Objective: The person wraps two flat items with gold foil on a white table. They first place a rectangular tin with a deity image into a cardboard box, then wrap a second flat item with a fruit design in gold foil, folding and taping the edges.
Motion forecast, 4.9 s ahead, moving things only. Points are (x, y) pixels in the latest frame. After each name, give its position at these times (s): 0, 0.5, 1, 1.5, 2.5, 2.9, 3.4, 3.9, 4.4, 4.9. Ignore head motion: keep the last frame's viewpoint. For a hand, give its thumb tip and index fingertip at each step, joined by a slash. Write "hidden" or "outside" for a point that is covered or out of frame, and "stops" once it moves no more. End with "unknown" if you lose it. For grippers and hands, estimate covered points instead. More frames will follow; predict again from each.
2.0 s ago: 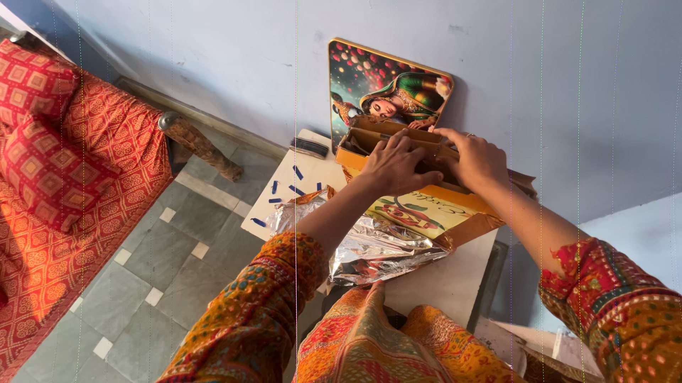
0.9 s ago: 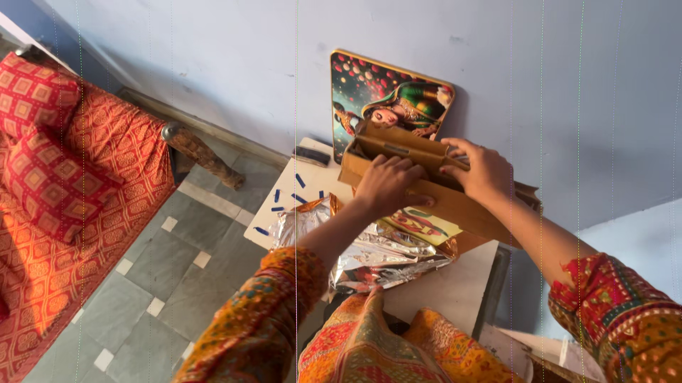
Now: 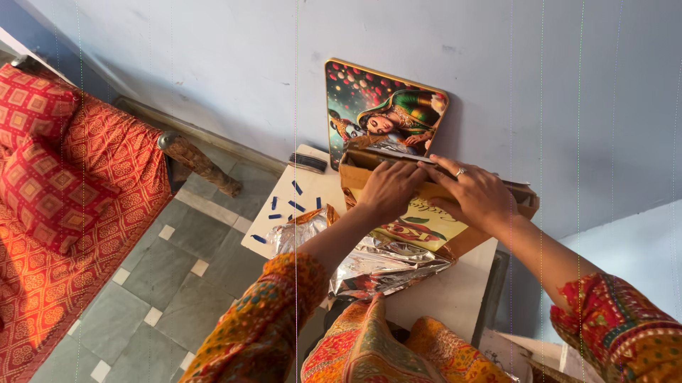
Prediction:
cardboard box wrapped in gold foil: (432, 209) (431, 208) (429, 206) (435, 206) (451, 225) (485, 214) (444, 218) (448, 215) (441, 212) (439, 216)
left hand: (414, 192)/(417, 176) (416, 179)/(418, 165) (413, 193)/(416, 173) (414, 203)/(425, 189) (461, 207)/(469, 180) (474, 208)/(490, 166) (428, 181)/(460, 169) (438, 200)/(457, 161) (433, 175)/(454, 161) (442, 187)/(436, 166)
right hand: (431, 202)/(424, 166) (430, 193)/(430, 166) (434, 172)/(442, 146) (444, 195)/(426, 160) (468, 207)/(495, 201) (505, 204)/(528, 214) (478, 219)/(480, 224) (473, 214)/(482, 183) (465, 211)/(473, 195) (464, 210)/(474, 193)

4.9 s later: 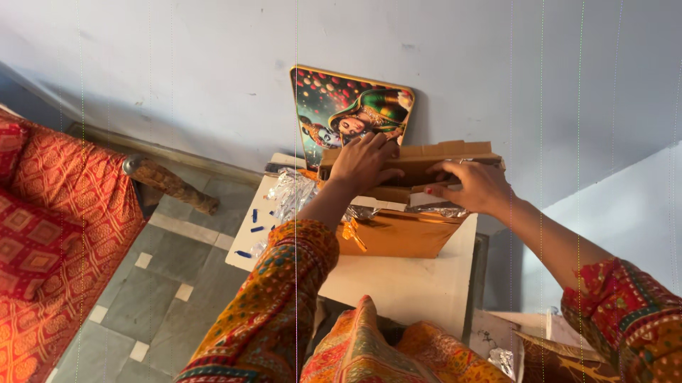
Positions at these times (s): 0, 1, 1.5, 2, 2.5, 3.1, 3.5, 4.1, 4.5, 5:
gold-edged deity picture: (351, 117) (351, 117) (351, 117) (351, 117) (351, 117) (351, 117) (351, 117) (356, 125) (342, 118) (332, 126)
cardboard box wrapped in gold foil: (405, 202) (405, 206) (408, 212) (410, 206) (411, 199) (426, 205) (435, 208) (420, 203) stops
left hand: (402, 173)/(393, 153) (401, 203)/(393, 157) (396, 205)/(395, 166) (397, 201)/(399, 164) (395, 205)/(396, 152) (401, 169)/(402, 148) (315, 133)/(308, 119) (319, 133)/(329, 118) (329, 133)/(343, 113) (339, 138)/(344, 123)
right hand: (427, 192)/(435, 173) (400, 193)/(407, 154) (404, 182)/(411, 168) (413, 175)/(416, 167) (413, 191)/(419, 165) (400, 203)/(410, 163) (411, 208)/(424, 170) (385, 199)/(407, 171) (385, 195)/(407, 169) (383, 195)/(404, 166)

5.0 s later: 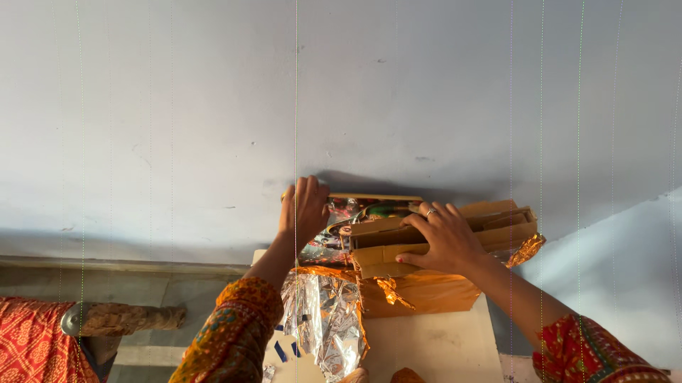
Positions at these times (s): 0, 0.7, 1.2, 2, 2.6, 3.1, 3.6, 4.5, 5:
gold-edged deity picture: (343, 226) (342, 254) (353, 223) (494, 182) (539, 285) outside hidden (260, 324) (263, 244)
cardboard box wrapped in gold foil: (435, 261) (432, 252) (424, 249) (423, 231) (409, 238) (405, 234) (464, 237) (482, 243) (446, 223)
left hand: (323, 207)/(324, 190) (328, 220)/(322, 206) (273, 99)/(249, 51) (367, 69)/(350, 23) (336, 109)/(315, 85) (259, 172)/(219, 159) (230, 306)/(206, 312) (215, 346)/(208, 353) (236, 286)/(239, 295)
right hand: (398, 260)/(407, 222) (407, 248)/(419, 198) (408, 195)/(455, 152) (415, 170)/(449, 156) (441, 229)/(414, 219) (444, 205)/(434, 208) (442, 251)/(437, 251) (416, 260)/(411, 241) (367, 264)/(383, 240)

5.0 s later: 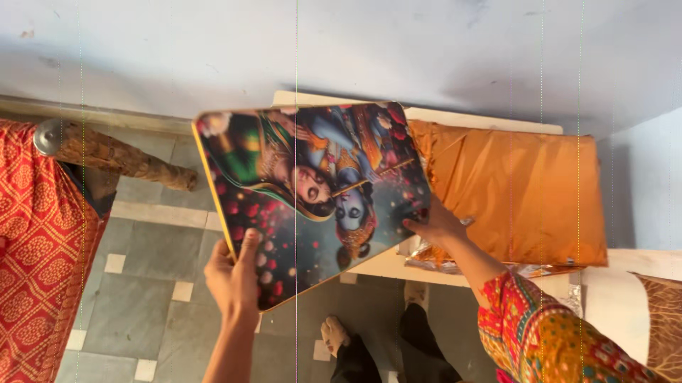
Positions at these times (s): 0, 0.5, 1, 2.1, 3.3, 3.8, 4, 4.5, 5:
gold-edged deity picture: (314, 191) (326, 178) (336, 178) (321, 180) (318, 185) (279, 201) (287, 193) (301, 193) (309, 186)
cardboard box wrapped in gold foil: (506, 194) (506, 194) (506, 194) (506, 194) (506, 194) (480, 184) (483, 187) (475, 175) (474, 175)
left hand: (252, 229)/(254, 241) (252, 213)/(252, 227) (280, 226)/(242, 232) (331, 198)/(314, 174) (338, 110)/(321, 125) (339, 122)/(313, 129) (342, 119)/(320, 128) (360, 118)/(338, 127) (365, 104)/(342, 111)
right hand: (408, 223)/(430, 196) (387, 224)/(415, 190) (383, 229)/(413, 190) (394, 197)/(411, 169) (410, 184)/(431, 174) (400, 200)/(424, 172) (402, 206)/(423, 167) (418, 195)/(428, 181) (422, 198)/(427, 181)

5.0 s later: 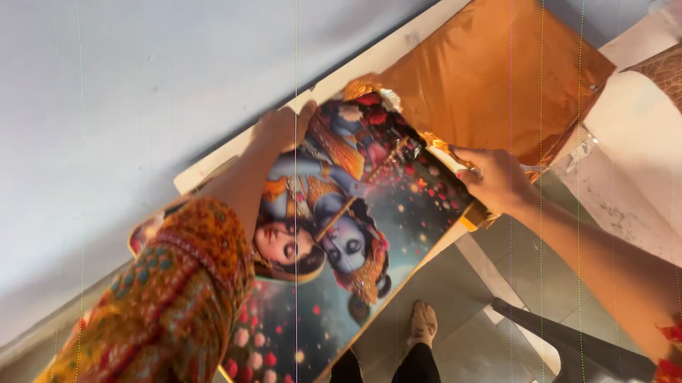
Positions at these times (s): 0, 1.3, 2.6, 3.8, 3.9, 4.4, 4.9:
gold-edged deity picture: (314, 234) (330, 244) (292, 226) (306, 227) (305, 228) (296, 231) (307, 240)
cardboard box wrapped in gold foil: (490, 98) (492, 91) (510, 112) (490, 98) (489, 99) (504, 93) (507, 108)
left hand: (313, 99)/(289, 122) (358, 116)/(333, 135) (304, 93)/(280, 119) (326, 94)/(302, 112) (325, 94)/(301, 112) (318, 98)/(295, 119) (341, 104)/(316, 123)
right hand: (460, 171)/(450, 145) (460, 168)/(455, 129) (469, 185)/(460, 136) (446, 175)/(437, 136) (447, 173)/(439, 134) (468, 161)/(464, 120) (460, 155)/(454, 119)

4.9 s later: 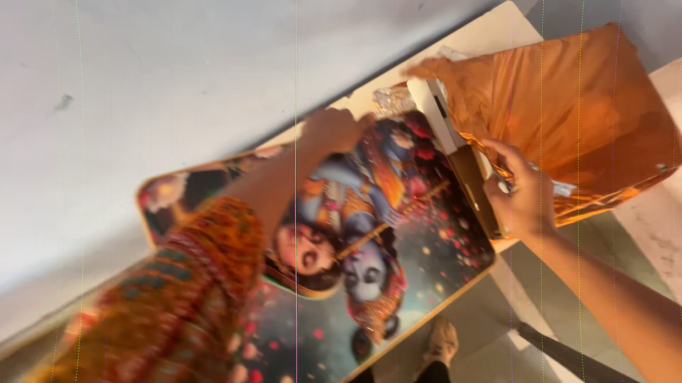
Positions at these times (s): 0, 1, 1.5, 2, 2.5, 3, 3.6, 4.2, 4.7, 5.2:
gold-edged deity picture: (325, 247) (307, 246) (315, 245) (319, 242) (312, 245) (335, 248) stops
cardboard box wrapped in gold foil: (549, 133) (561, 135) (557, 136) (546, 136) (551, 134) (566, 142) (559, 167) (540, 176) (541, 172) (548, 179)
left hand: (374, 114)/(346, 131) (353, 112)/(324, 134) (362, 115)/(332, 137) (365, 122)/(338, 138) (361, 118)/(332, 136) (359, 119)/(335, 139) (372, 114)/(344, 135) (377, 116)/(348, 142) stops
right hand: (493, 179)/(491, 141) (484, 249)/(478, 209) (486, 237)/(458, 218) (485, 229)/(463, 202) (483, 221)/(471, 185) (491, 223)/(478, 177) (457, 221)/(471, 165) (427, 184)/(429, 151) (462, 166)/(454, 119) (438, 193)/(457, 149)

